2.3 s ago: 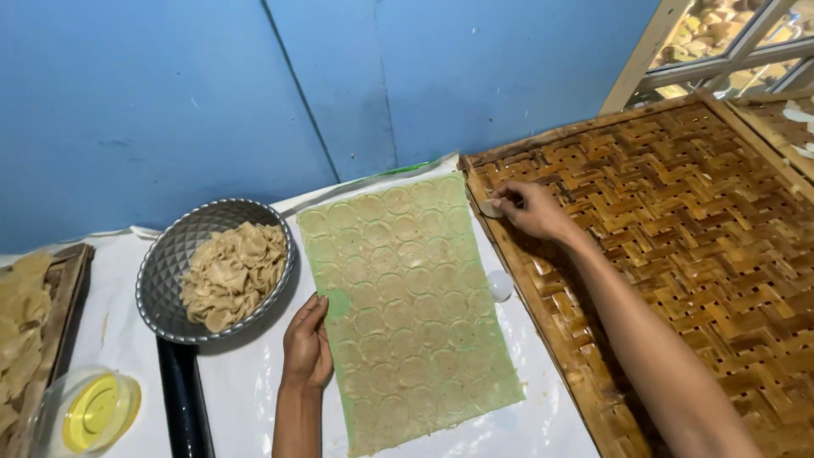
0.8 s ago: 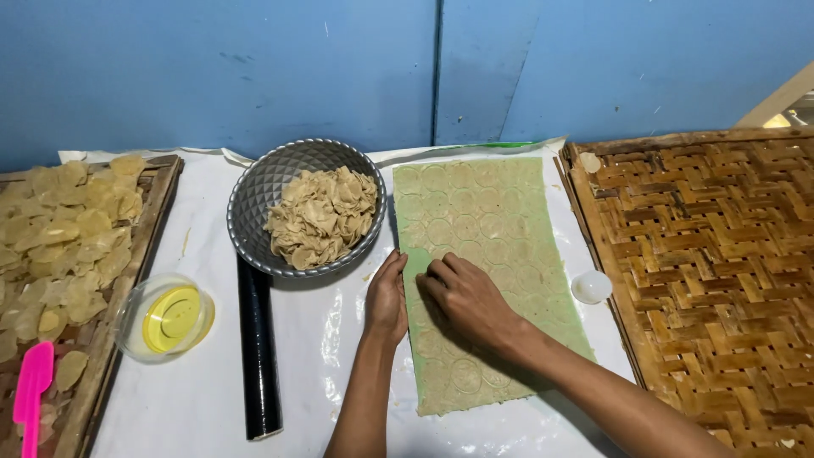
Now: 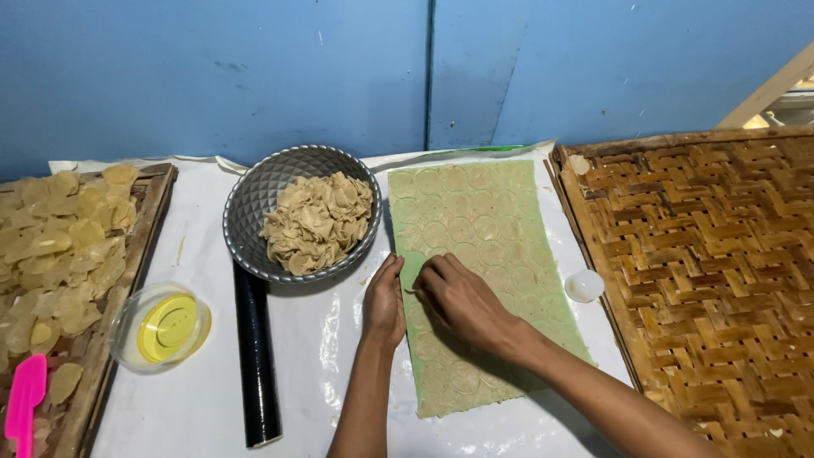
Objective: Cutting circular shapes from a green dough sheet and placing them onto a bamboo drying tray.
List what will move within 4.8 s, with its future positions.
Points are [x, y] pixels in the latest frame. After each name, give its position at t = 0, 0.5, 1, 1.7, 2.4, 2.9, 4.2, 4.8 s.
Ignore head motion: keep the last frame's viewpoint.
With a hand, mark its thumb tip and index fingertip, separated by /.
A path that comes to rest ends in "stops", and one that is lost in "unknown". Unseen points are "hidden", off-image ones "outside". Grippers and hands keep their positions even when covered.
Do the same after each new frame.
round dough disc: [415, 291] [412, 291] [503, 225] [586, 163] [598, 159] stops
round dough disc: hidden hidden [442, 256] [442, 256] [442, 256] [442, 256] [516, 220] [602, 187]
left hand: [398, 262]/[390, 249] [399, 259]/[393, 249] [395, 262]/[405, 255] [395, 265]/[402, 254] [393, 260]/[404, 247] [395, 259]/[403, 243] [400, 256]/[414, 242] [398, 259]/[406, 246]
right hand: [423, 297]/[424, 290] [417, 290]/[417, 287] [513, 224]/[512, 218] [600, 160]/[600, 153] [506, 241]/[502, 231] [451, 260]/[443, 251] [529, 220]/[523, 218] [609, 188]/[606, 189]

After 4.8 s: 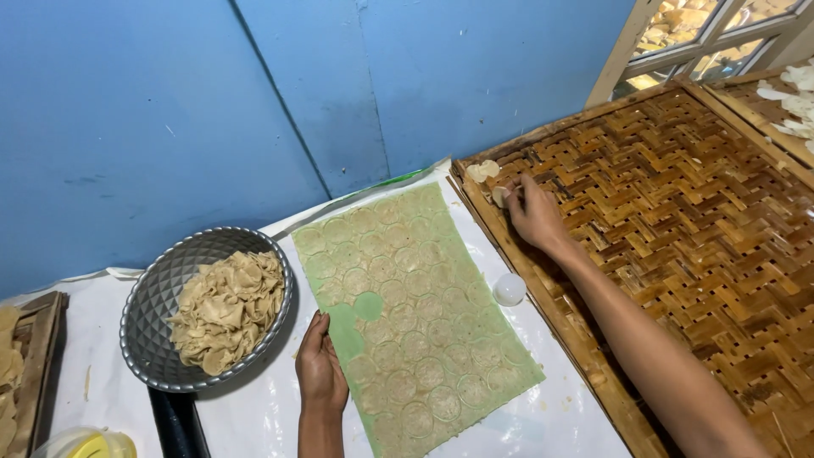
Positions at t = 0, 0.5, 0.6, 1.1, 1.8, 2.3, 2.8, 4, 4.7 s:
round dough disc: [500, 196] [506, 168] stops
round dough disc: [375, 332] [375, 332] [375, 332] [375, 332] [376, 335] [376, 338] [420, 275] [522, 158] [518, 157]
right hand: [507, 195]/[506, 196] [512, 166]/[512, 166] [512, 163]/[512, 158] [480, 188]/[476, 173] [377, 334]/[382, 328] [376, 336]/[384, 336] [426, 272]/[423, 269] [538, 156]/[538, 148] [425, 287]/[421, 278]

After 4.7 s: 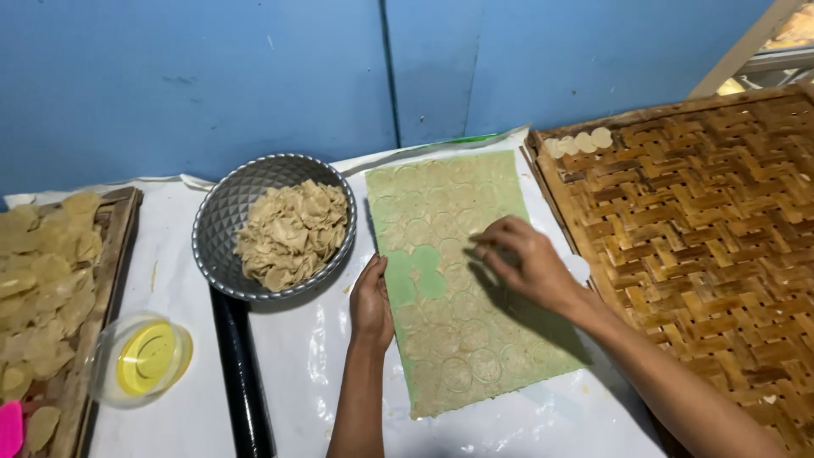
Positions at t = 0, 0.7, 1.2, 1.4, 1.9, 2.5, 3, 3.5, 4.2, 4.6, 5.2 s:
green sheet with cut dough: [466, 280] [461, 277] [458, 279] [452, 275] [454, 277] [458, 281] [459, 281] [467, 279] [456, 281] [455, 275] [444, 272]
round dough disc: [407, 318] [405, 318] [404, 318] [416, 299] [587, 170] [610, 138] [610, 137] [616, 129] stops
round dough disc: hidden hidden hidden hidden [436, 311] [436, 311] [436, 311] [436, 311] [435, 308] [434, 307] [484, 278]
right hand: [480, 252]/[476, 243] [403, 319]/[406, 314] [407, 320]/[413, 319] [424, 297]/[424, 295] [594, 165]/[593, 162] [624, 139]/[625, 132] [624, 139]/[628, 132] [450, 303]/[445, 297] [435, 311]/[441, 307] [440, 310]/[440, 302] [499, 278]/[498, 276]

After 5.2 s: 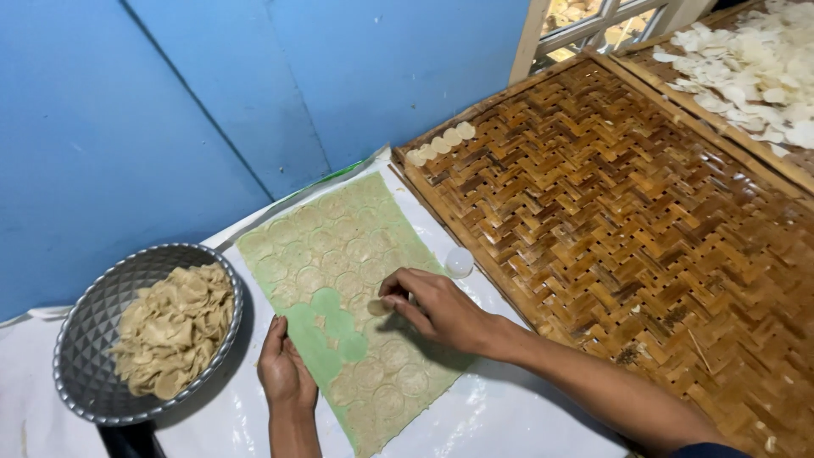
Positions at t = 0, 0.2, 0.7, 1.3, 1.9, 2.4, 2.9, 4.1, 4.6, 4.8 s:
green sheet with cut dough: [351, 308] [353, 311] [331, 317] [354, 296] [363, 295] [362, 297] [358, 297] [354, 311] [361, 296] [364, 293]
round dough disc: [378, 307] [427, 279] [485, 215] [477, 145] [467, 118] stops
left hand: [282, 323]/[291, 309] [278, 328]/[289, 316] [274, 327]/[285, 318] [273, 327]/[282, 308] [279, 323]/[286, 308] [277, 318]/[289, 306] [276, 307]/[286, 294] [278, 315]/[289, 305] [288, 323]/[300, 311] unknown
right hand: [388, 303]/[388, 300] [435, 276]/[435, 272] [492, 209]/[489, 207] [482, 138]/[483, 140] [474, 115]/[476, 113] [480, 117]/[481, 108] [466, 153]/[461, 149] [524, 386]/[516, 367] [497, 338]/[486, 333] [488, 336]/[482, 331]

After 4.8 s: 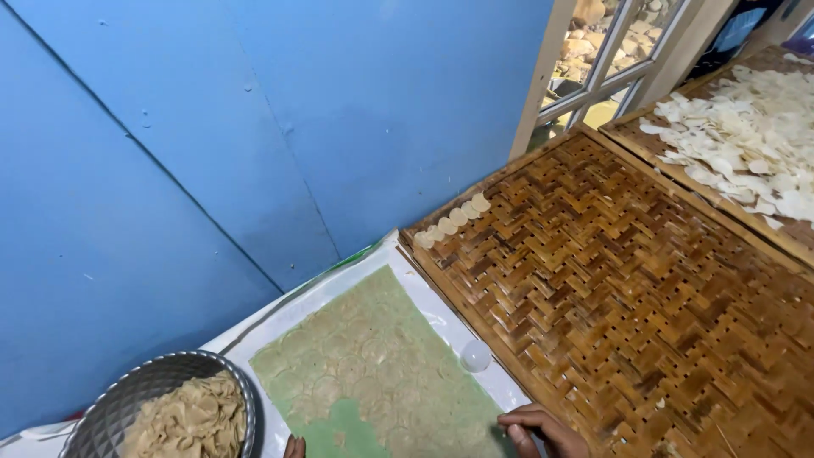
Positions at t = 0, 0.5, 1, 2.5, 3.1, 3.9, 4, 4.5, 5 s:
green sheet with cut dough: [371, 367] [377, 354] [378, 380] [362, 367] [371, 376] [363, 419] [367, 417] [371, 412] [363, 407]
right hand: [511, 427]/[503, 421] [502, 416]/[497, 410] [511, 424]/[510, 418] [487, 455]/[482, 455] outside [412, 422]/[406, 406] [382, 426]/[378, 412] [278, 425]/[267, 404] [275, 401]/[277, 392]

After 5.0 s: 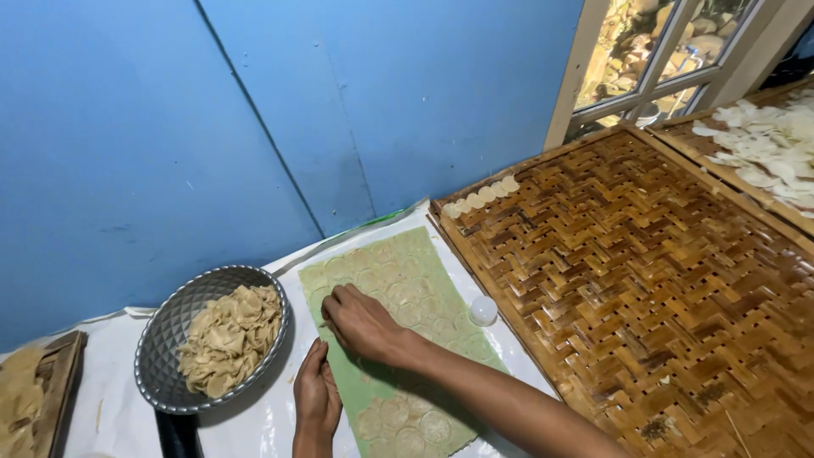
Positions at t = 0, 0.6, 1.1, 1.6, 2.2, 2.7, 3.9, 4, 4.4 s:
green sheet with cut dough: [397, 346] [399, 340] [399, 339] [396, 333] [407, 340] [411, 339] [415, 346] [414, 345] [413, 338]
round dough disc: [326, 323] [328, 319] [414, 270] [493, 242] [517, 190] [521, 175] stops
left hand: [320, 350]/[324, 338] [322, 346]/[331, 331] [317, 352]/[325, 338] [316, 352]/[322, 338] [322, 358]/[331, 342] [326, 356]/[335, 339] [331, 337]/[338, 322] stops
right hand: [329, 317]/[331, 311] [331, 314]/[333, 316] [421, 267]/[417, 264] [501, 236]/[498, 235] [524, 185]/[523, 182] [530, 175]/[531, 170] [370, 315]/[362, 303] [366, 311]/[363, 300] [368, 298]/[370, 295]

